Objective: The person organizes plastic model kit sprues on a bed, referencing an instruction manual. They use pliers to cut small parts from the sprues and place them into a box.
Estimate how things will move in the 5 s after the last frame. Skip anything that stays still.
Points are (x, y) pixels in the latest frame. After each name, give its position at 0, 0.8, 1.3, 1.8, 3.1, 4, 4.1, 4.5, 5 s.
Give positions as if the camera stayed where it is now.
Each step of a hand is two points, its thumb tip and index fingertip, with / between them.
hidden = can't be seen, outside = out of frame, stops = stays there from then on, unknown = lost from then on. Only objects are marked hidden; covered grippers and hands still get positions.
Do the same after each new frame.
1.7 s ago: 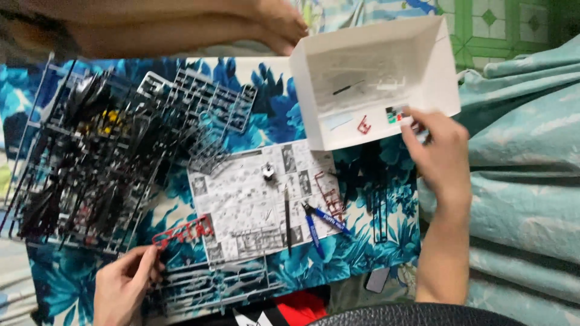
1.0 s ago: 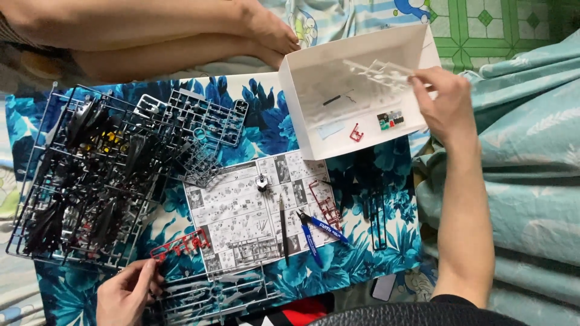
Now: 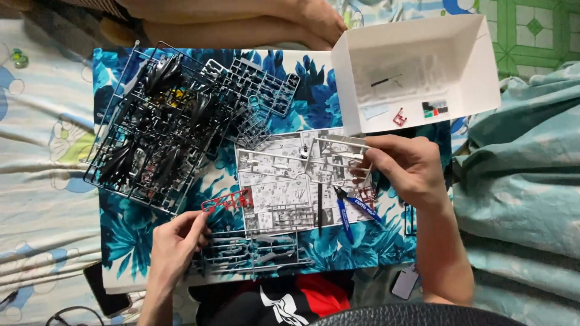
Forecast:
white plastic sprue: (306, 160) (299, 181) (296, 181) (302, 182) stops
clear sprue in plastic bag: (391, 77) (391, 77) (391, 77) (391, 77) (412, 73) (438, 72) (441, 72) (437, 91) (432, 101)
small bright red sprue: (227, 201) (226, 200) (222, 205) (220, 210) (214, 214) (203, 219) (201, 220) (218, 201) (225, 200)
left hand: (205, 216)/(212, 217) (205, 207)/(209, 212) (202, 211)/(206, 213) (199, 212)/(202, 214) (194, 219)/(196, 220) (322, 33)/(332, 40) (317, 31)/(318, 38) (198, 208)/(202, 210) (206, 206)/(209, 210)
right hand: (370, 151)/(360, 141) (330, 175)/(322, 165) (328, 173)/(323, 159) (405, 101)/(402, 74) (448, 56)/(434, 48) (468, 55)/(458, 54) (478, 61)/(466, 56) (479, 90)/(464, 77) (425, 134)/(428, 128)

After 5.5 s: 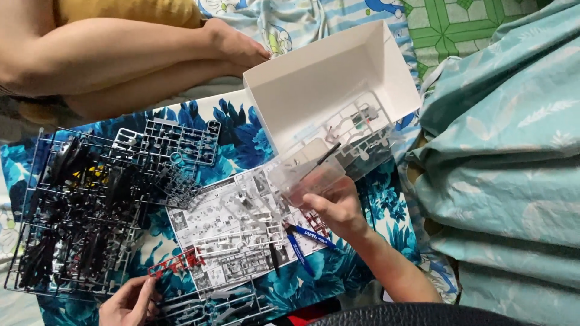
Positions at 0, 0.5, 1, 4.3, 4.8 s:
clear sprue in plastic bag: (322, 158) (321, 150) (328, 149) (318, 103) (318, 103)
small bright red sprue: (177, 264) (176, 262) (177, 264) (173, 275) (168, 275)
left hand: (152, 279)/(157, 282) (152, 279)/(157, 280) (152, 281)/(158, 282) (155, 294)/(159, 283) (152, 290)/(154, 290)
right hand: (304, 198)/(303, 190) (314, 184)/(317, 158) (318, 181)/(321, 163) unknown

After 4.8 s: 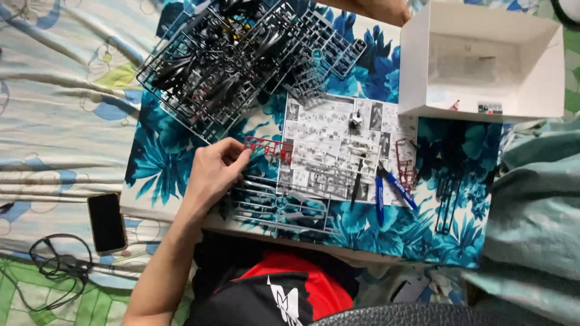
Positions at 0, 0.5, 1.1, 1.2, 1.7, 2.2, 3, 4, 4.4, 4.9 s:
white plastic sprue: (333, 156) (333, 156) (327, 159) (330, 161) (359, 149) (359, 144) (359, 143) (407, 173) (337, 176) (299, 168)
small bright red sprue: (269, 149) (261, 146) (253, 146) (254, 146) (254, 145) (253, 142) (254, 141) (254, 148) stops
left hand: (251, 154)/(249, 156) (246, 152)/(239, 162) (236, 148)/(232, 163) (236, 147)/(235, 162) (233, 141)/(239, 157) (234, 138)/(238, 154) (233, 138)/(239, 145) (274, 207)/(272, 178) (296, 183)/(288, 146) (264, 164)/(253, 137)

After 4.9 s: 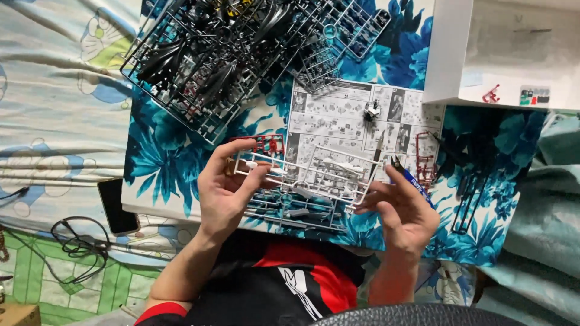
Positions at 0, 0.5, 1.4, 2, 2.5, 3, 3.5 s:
white plastic sprue: (306, 174) (298, 178) (205, 69) (212, 73) stops
small bright red sprue: (265, 145) (265, 145) (265, 145) (265, 143) (263, 142) (251, 117) (204, 65)
blue-handled nippers: (408, 179) (408, 179) (408, 179) (386, 176) (401, 172) (392, 178) (389, 178)
left hand: (267, 171)/(255, 140) (262, 191)/(250, 158) (199, 111)/(165, 96) (248, 151)/(256, 139) (251, 155)/(251, 135) (236, 130)/(232, 111) (190, 105)/(179, 88)
right hand: (378, 205)/(393, 169) (368, 194)/(382, 167) (354, 182)/(354, 157) (376, 166)/(385, 151) (390, 171)/(408, 155) (386, 185)/(406, 167) (382, 191)/(407, 171)

